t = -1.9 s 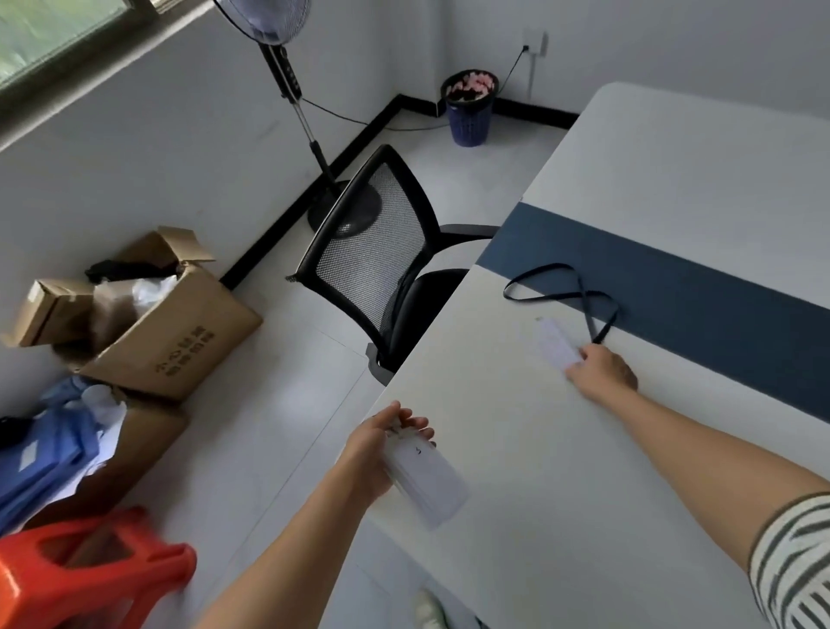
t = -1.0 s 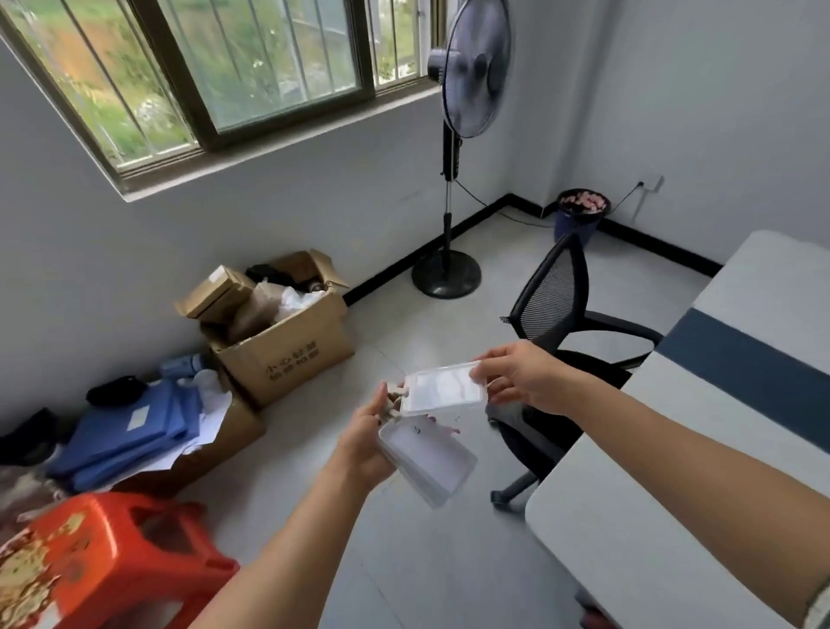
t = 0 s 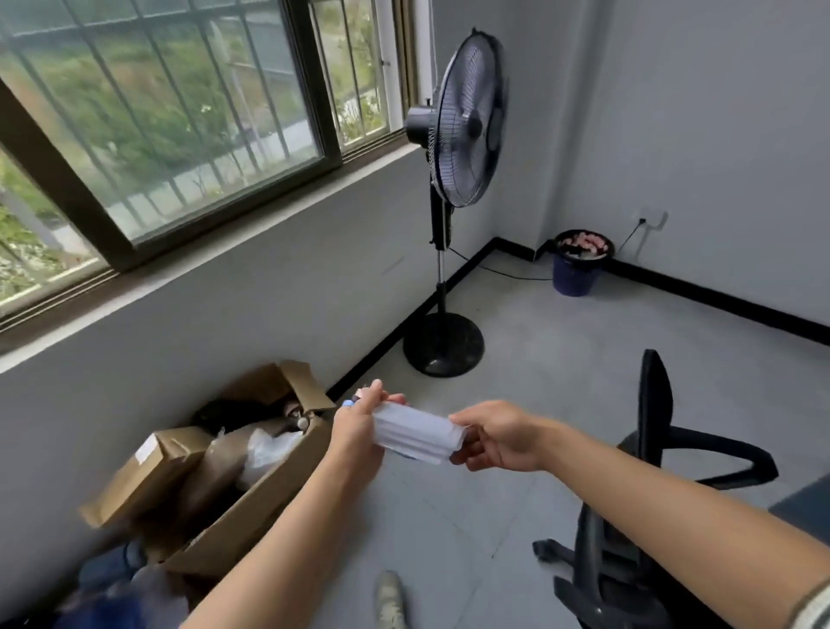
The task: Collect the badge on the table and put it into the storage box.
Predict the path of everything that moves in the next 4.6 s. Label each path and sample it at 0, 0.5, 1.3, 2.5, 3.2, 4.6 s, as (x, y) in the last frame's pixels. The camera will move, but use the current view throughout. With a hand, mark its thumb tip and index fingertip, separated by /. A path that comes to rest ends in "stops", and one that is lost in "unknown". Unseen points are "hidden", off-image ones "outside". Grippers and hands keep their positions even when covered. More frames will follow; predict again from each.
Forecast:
stack of badges with lanyards: (415, 433) (468, 281) (642, 190) outside outside outside
left hand: (386, 385)/(388, 402) (462, 241)/(460, 256) (643, 159)/(644, 167) outside outside outside
right hand: (449, 422)/(443, 438) (489, 283)/(486, 291) (660, 194)/(656, 198) outside outside outside

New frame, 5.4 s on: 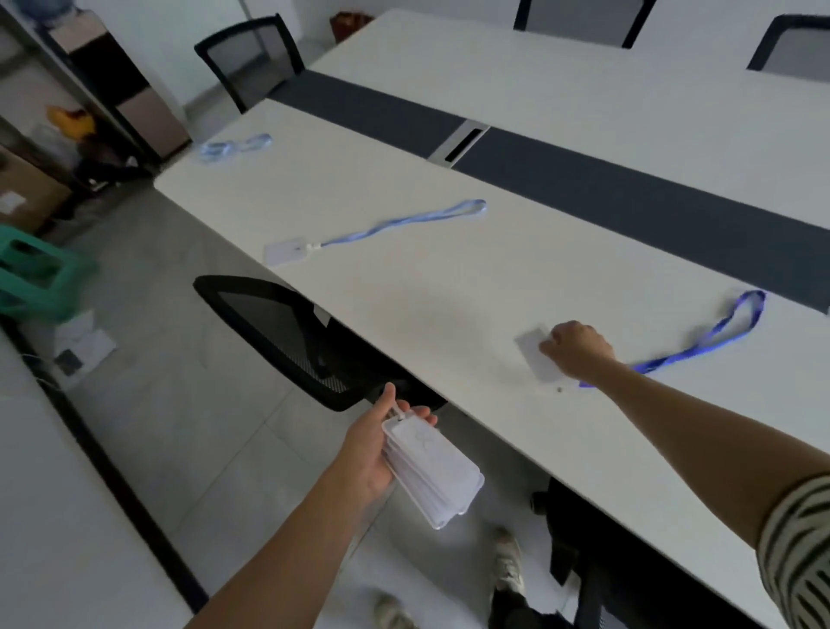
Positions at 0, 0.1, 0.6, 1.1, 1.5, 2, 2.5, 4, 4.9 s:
stack of badges with lanyards: (432, 471) (413, 467) (224, 518) (41, 477) (10, 358) (32, 267) (107, 222) (33, 166) (32, 133)
badge with dark blue lanyard: (542, 355) (506, 341) (160, 377) (30, 445) (14, 342) hidden hidden hidden hidden
badge with light blue lanyard: (285, 252) (285, 252) (285, 252) (285, 252) (285, 252) (285, 252) (282, 253) (83, 103) (88, 146)
left hand: (397, 386)/(406, 413) (380, 381)/(386, 408) (171, 433)/(199, 438) outside outside (2, 238)/outside (104, 188)/(91, 190) (26, 134)/(31, 136) (13, 97)/(27, 105)
right hand: (548, 346)/(557, 353) (512, 333)/(519, 335) (159, 353)/(149, 315) (46, 434)/(73, 412) (15, 335)/(54, 326) (47, 256)/(59, 267) (230, 226)/(244, 220) (33, 70)/(36, 55) (42, 121)/(54, 129)

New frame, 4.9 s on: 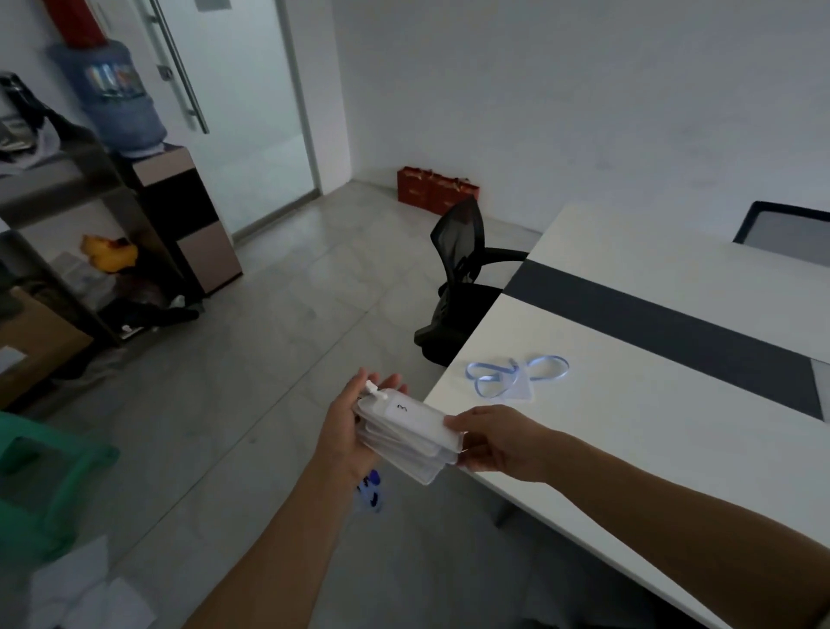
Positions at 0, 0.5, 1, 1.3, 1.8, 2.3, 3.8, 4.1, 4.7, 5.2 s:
stack of badges with lanyards: (407, 442) (408, 386) (393, 360) (335, 358) (197, 341) (140, 285) outside outside outside outside
badge with light blue lanyard: (515, 383) (515, 384) (500, 361) (439, 324) (280, 279) (144, 245) hidden hidden hidden hidden
left hand: (371, 373)/(381, 381) (380, 342)/(386, 350) (368, 324)/(375, 330) (312, 320)/(317, 325) (175, 308)/(182, 308) (116, 264)/(132, 263) outside outside outside outside
right hand: (443, 426)/(448, 434) (522, 374)/(532, 372) (503, 353)/(509, 357) (427, 305)/(449, 306) (257, 254)/(263, 243) (129, 212)/(140, 220) outside outside outside outside

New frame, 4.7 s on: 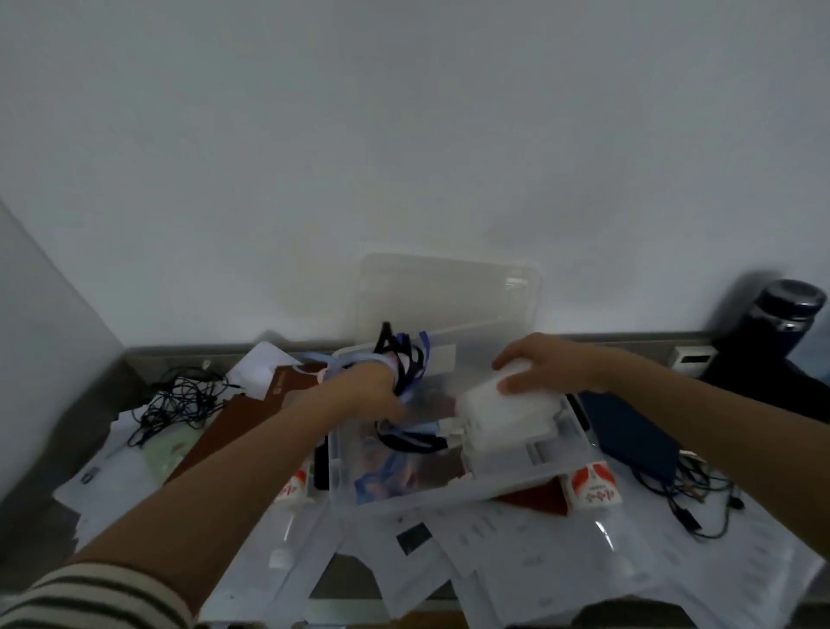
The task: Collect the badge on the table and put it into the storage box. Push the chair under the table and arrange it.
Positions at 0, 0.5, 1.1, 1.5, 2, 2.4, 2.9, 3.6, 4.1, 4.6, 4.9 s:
stack of badges with lanyards: (503, 415) (496, 459) (500, 440) (513, 439) (510, 446) (490, 423) (487, 437) hidden hidden hidden hidden
clear plastic storage box: (460, 428) (460, 428) (455, 411) (451, 410) (446, 408) (442, 391) (440, 396) hidden hidden hidden hidden
left hand: (402, 413)/(380, 407) (422, 485)/(409, 480) (472, 480)/(453, 469) (495, 436)/(500, 425) (496, 441)/(506, 430) (457, 393)/(461, 390) (465, 372)/(469, 370) outside unknown
right hand: (496, 383)/(491, 366) (491, 439)/(489, 426) (513, 352)/(509, 314) (518, 345)/(514, 314) (516, 343)/(517, 315) (525, 338)/(526, 312) (562, 351)/(583, 321) unknown

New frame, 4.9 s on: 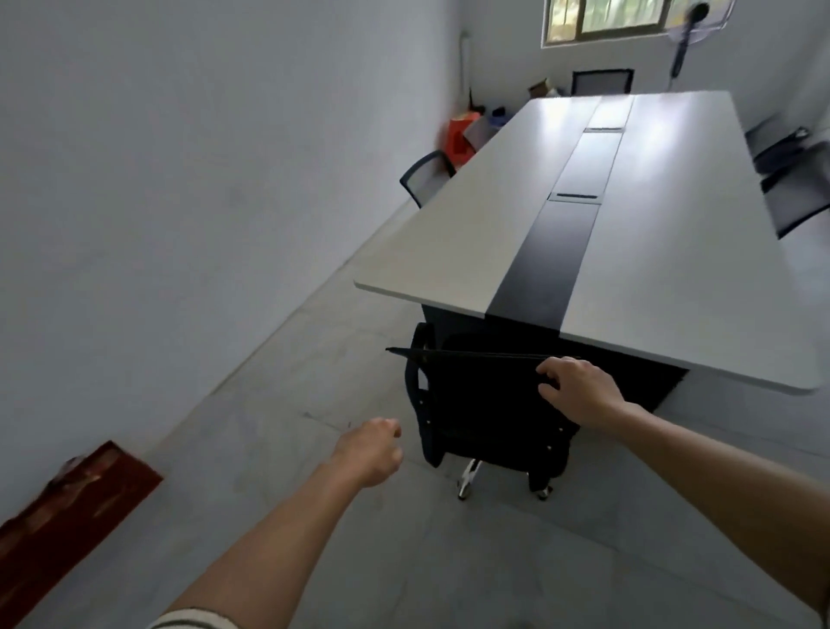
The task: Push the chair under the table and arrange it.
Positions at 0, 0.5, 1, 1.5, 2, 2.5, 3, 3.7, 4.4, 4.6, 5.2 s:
black mesh office chair: (490, 402) (487, 387) (489, 393) (495, 464) (501, 508) (495, 426) (490, 383) (476, 339) stops
left hand: (400, 444)/(399, 427) (424, 361)/(428, 332) (418, 365)/(426, 366) (407, 439)/(418, 441) (413, 487)/(426, 483) (425, 392)/(427, 391) (417, 344)/(427, 340) (288, 304)/(289, 306) (267, 231)/(269, 234) (278, 210)/(280, 212) (316, 170)/(319, 173)
right hand: (540, 385)/(537, 367) (529, 374)/(530, 361) (546, 384)/(537, 389) (560, 482)/(551, 486) (572, 544)/(552, 542) (550, 429)/(533, 430) (515, 377)/(516, 372) (361, 281)/(365, 280) (324, 228)/(329, 229) (333, 208)/(338, 209) (362, 166)/(369, 167)

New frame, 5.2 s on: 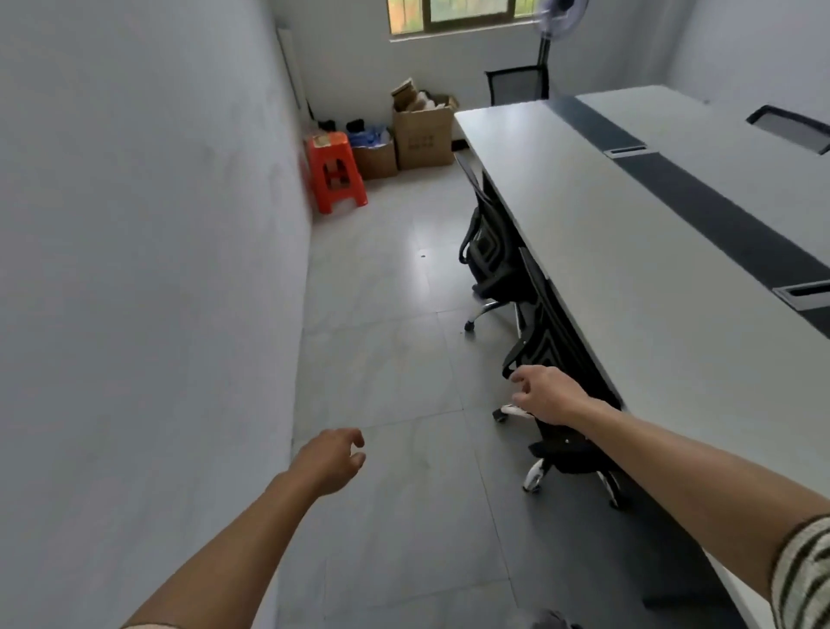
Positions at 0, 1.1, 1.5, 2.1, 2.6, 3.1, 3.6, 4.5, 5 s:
black mesh office chair: (560, 376) (502, 345) (456, 361) (410, 394) (445, 396) (461, 412) (465, 413) (421, 389) (399, 384)
badge with dark blue lanyard: hidden hidden (508, 433) (508, 433) (508, 433) (510, 446) (500, 432) (424, 394) (373, 315)
left hand: (363, 451)/(361, 443) (429, 289)/(437, 288) (404, 311)/(425, 307) (345, 354)/(378, 354) (449, 324)/(452, 325) (469, 343)/(473, 330) (474, 345)/(482, 332) (425, 340)/(411, 338) (371, 329)/(361, 334)
right hand: (514, 396)/(512, 380) (503, 336)/(509, 329) (409, 378)/(430, 369) (357, 393)/(391, 399) (492, 410)/(497, 417) (504, 440)/(526, 456) (505, 439)/(506, 438) (434, 407)/(438, 400) (377, 400)/(386, 427)

